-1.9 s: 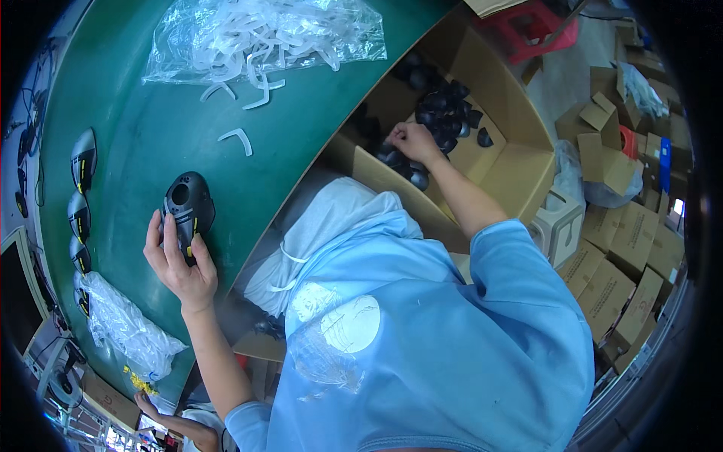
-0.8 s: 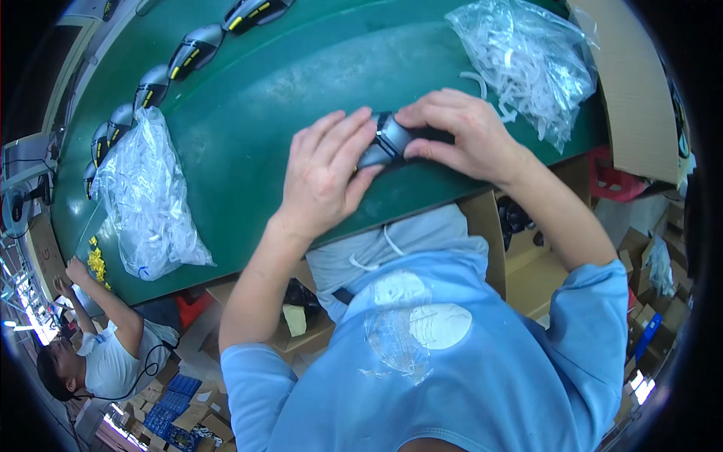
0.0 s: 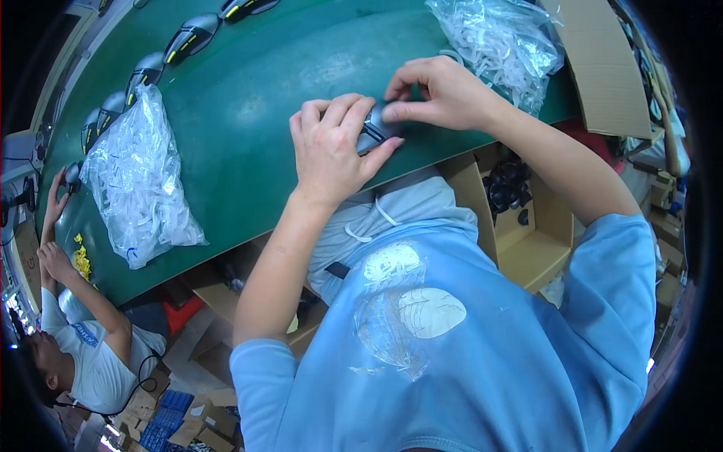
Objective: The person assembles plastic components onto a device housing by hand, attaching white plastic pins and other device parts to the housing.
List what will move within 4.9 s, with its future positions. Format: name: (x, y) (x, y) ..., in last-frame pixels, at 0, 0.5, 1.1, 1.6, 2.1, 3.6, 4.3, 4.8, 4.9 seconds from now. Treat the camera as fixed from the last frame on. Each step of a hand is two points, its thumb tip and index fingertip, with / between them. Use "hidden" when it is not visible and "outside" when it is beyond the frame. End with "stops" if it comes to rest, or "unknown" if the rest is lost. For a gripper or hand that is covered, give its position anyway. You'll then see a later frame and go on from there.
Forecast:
black and yellow mouse housing: (368, 128) (368, 124) outside outside stops
black and yellow mouse housing: hidden hidden outside outside (385, 87) (350, 96) stops
gray curved mouse cover: (384, 119) (385, 118) outside outside stops
white V-shaped plastic pin: (411, 92) (411, 92) (411, 92) (411, 92) (411, 92) (348, 87) hidden hidden hidden
left hand: (393, 141)/(372, 101) (392, 133)/(367, 92) outside (362, 128)/(347, 88) (356, 123)/(347, 61) (359, 125)/(337, 69) (340, 119)/(332, 74) (323, 117)/(316, 70) (325, 117)/(318, 70)
right hand: (386, 116)/(395, 97) (373, 116)/(383, 105) outside outside (397, 109)/(377, 65) (370, 91)/(366, 83) (370, 135)/(349, 96) (465, 167)/(468, 159) (466, 167)/(470, 160)

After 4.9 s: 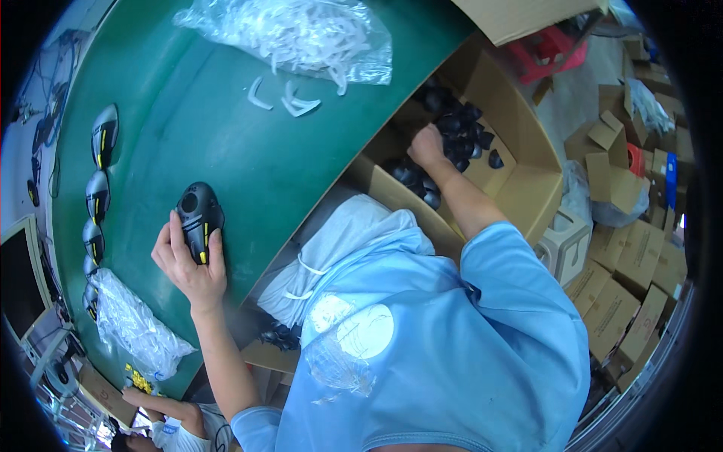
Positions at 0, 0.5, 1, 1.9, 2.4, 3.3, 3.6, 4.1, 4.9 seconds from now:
black and yellow mouse housing: (200, 221) (210, 226) (204, 231) (212, 233) (218, 231) (226, 223) (208, 221) (104, 120) (106, 130)
black and yellow mouse housing: outside outside outside outside outside outside outside outside (197, 232)
gray curved mouse cover: hidden (224, 213) (218, 208) (222, 213) (229, 210) (235, 207) (215, 208) (110, 103) (111, 114)
left hand: (208, 228)/(171, 207) (234, 231)/(199, 200) (239, 228)/(201, 199) (248, 222)/(206, 200) (256, 223)/(213, 196) (252, 210)/(211, 192) (232, 208)/(194, 187) (158, 134)/(115, 120) (227, 230)/(184, 215)
right hand: (405, 140)/(406, 130) (262, 223)/(228, 184) (247, 207)/(211, 182) (254, 209)/(222, 190) (262, 207)/(229, 184) (234, 201)/(248, 162) (223, 204)/(239, 180) outside (271, 99)/(277, 82)

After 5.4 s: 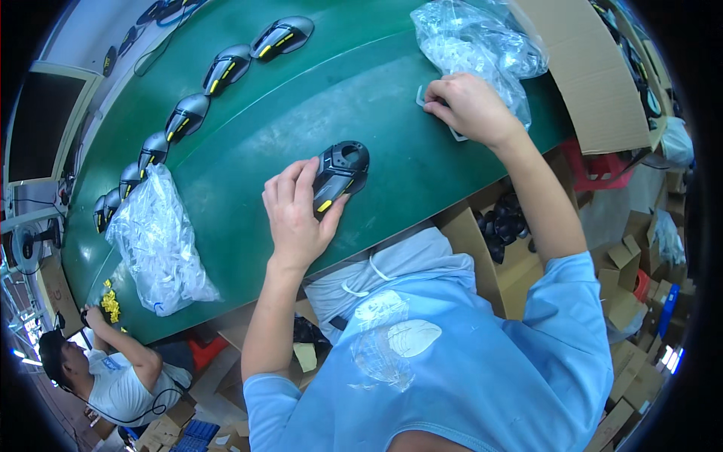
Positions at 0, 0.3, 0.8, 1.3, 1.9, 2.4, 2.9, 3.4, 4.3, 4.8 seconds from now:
black and yellow mouse housing: (339, 176) (341, 175) (350, 172) (332, 171) (314, 178) (321, 179) (347, 189) (358, 184) (366, 183) (369, 179)
gray curved mouse cover: hidden hidden hidden hidden hidden hidden (523, 194) (390, 172) (398, 169) (398, 170)
white V-shaped plastic pin: (421, 97) (418, 88) (353, 164) hidden hidden hidden hidden hidden hidden hidden
left hand: (337, 197)/(315, 159) (339, 195)/(314, 155) (354, 192)/(341, 151) (333, 188)/(322, 148) (316, 195)/(304, 155) (326, 194)/(315, 154) (338, 208)/(337, 160) (350, 207)/(347, 159) (359, 206)/(351, 156) (358, 205)/(351, 154)
right hand: (431, 105)/(438, 100) (427, 100)/(433, 94) (375, 165)/(371, 158) (354, 195)/(336, 161) (462, 194)/(459, 182) (456, 187)/(457, 177) (539, 180)/(536, 166) (383, 161)/(374, 146) (382, 194)/(364, 155) (379, 197)/(361, 159)

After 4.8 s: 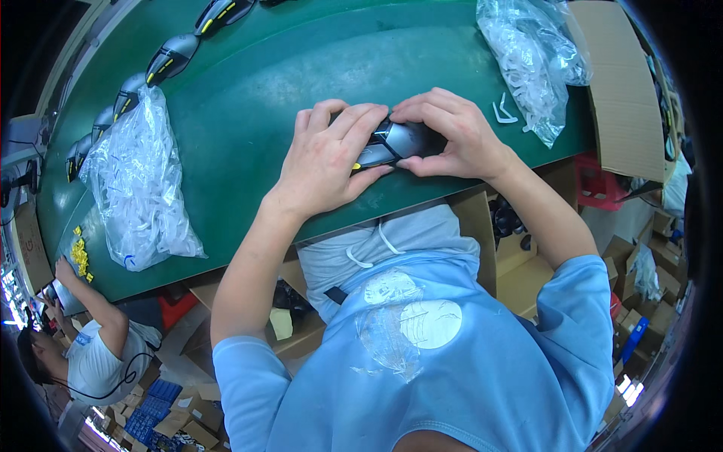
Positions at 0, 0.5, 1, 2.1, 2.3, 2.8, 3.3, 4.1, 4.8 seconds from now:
black and yellow mouse housing: (384, 142) (380, 144) (385, 142) (374, 158) (372, 8) outside stops
black and yellow mouse housing: outside outside outside outside outside outside outside (427, 87) (377, 80)
gray curved mouse cover: (411, 139) (407, 138) (403, 137) (391, 152) (398, 6) outside stops
left hand: (378, 166)/(384, 109) (383, 170)/(384, 111) (404, 164)/(385, 111) (395, 169)/(386, 124) (395, 29)/outside unknown
right hand: (405, 162)/(396, 116) (415, 163)/(402, 117) (413, 155)/(402, 121) (393, 153)/(403, 143) (453, 50)/(455, 45) outside (492, 15)/outside (404, 135)/(407, 67) (494, 128)/(497, 120)

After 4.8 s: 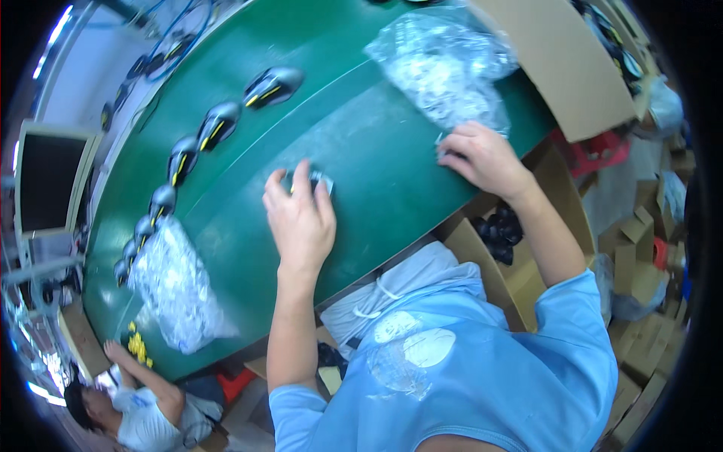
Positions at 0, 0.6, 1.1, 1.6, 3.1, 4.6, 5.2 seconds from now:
black and yellow mouse housing: (306, 186) (318, 222) (320, 227) (327, 228) (308, 232) (334, 226) (344, 226)
gray curved mouse cover: hidden hidden hidden hidden (520, 201) (353, 213) (363, 213)
white V-shaped plastic pin: (441, 145) (360, 200) (327, 194) (319, 221) hidden hidden hidden
left hand: (323, 185)/(299, 162) (343, 228)/(302, 201) (334, 234)/(306, 203) (347, 231)/(308, 200) (309, 239)/(287, 206) (358, 235)/(330, 200) (366, 235)/(339, 200)
right hand: (445, 160)/(446, 151) (368, 187)/(358, 178) (337, 188)/(328, 184) (342, 219)/(331, 213) (521, 202)/(517, 205) (368, 232)/(339, 197) (378, 223)/(360, 199)

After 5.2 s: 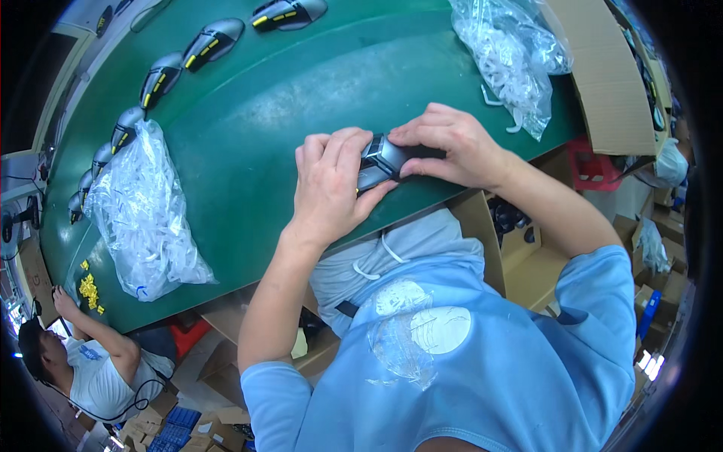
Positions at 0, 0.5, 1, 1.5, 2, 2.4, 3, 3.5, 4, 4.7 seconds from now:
black and yellow mouse housing: (376, 163) (378, 167) (376, 166) outside outside outside outside outside outside hidden
black and yellow mouse housing: hidden hidden hidden outside outside (362, 143) (366, 121) (368, 134) (390, 138) (383, 143)
gray curved mouse cover: (396, 154) (391, 152) (391, 155) outside outside outside outside outside outside hidden
white V-shaped plastic pin: (487, 101) (487, 101) (487, 101) (487, 101) (487, 101) (471, 98) (442, 96) (386, 128) hidden hidden
left hand: (385, 182)/(369, 134) (395, 174)/(377, 136) (394, 169)/(372, 128) (354, 9)/outside (349, 122)/(315, 67) (336, 164)/(325, 127) (397, 158)/(370, 102) (359, 157)/(345, 111) (375, 158)/(375, 108) (338, 154)/(329, 106)
right hand: (406, 170)/(393, 139) (386, 154)/(395, 128) (376, 154)/(392, 139) outside outside (434, 119)/(438, 94) (457, 106)/(461, 101) (405, 138)/(400, 127) (395, 160)/(380, 128) (492, 170)/(489, 169)

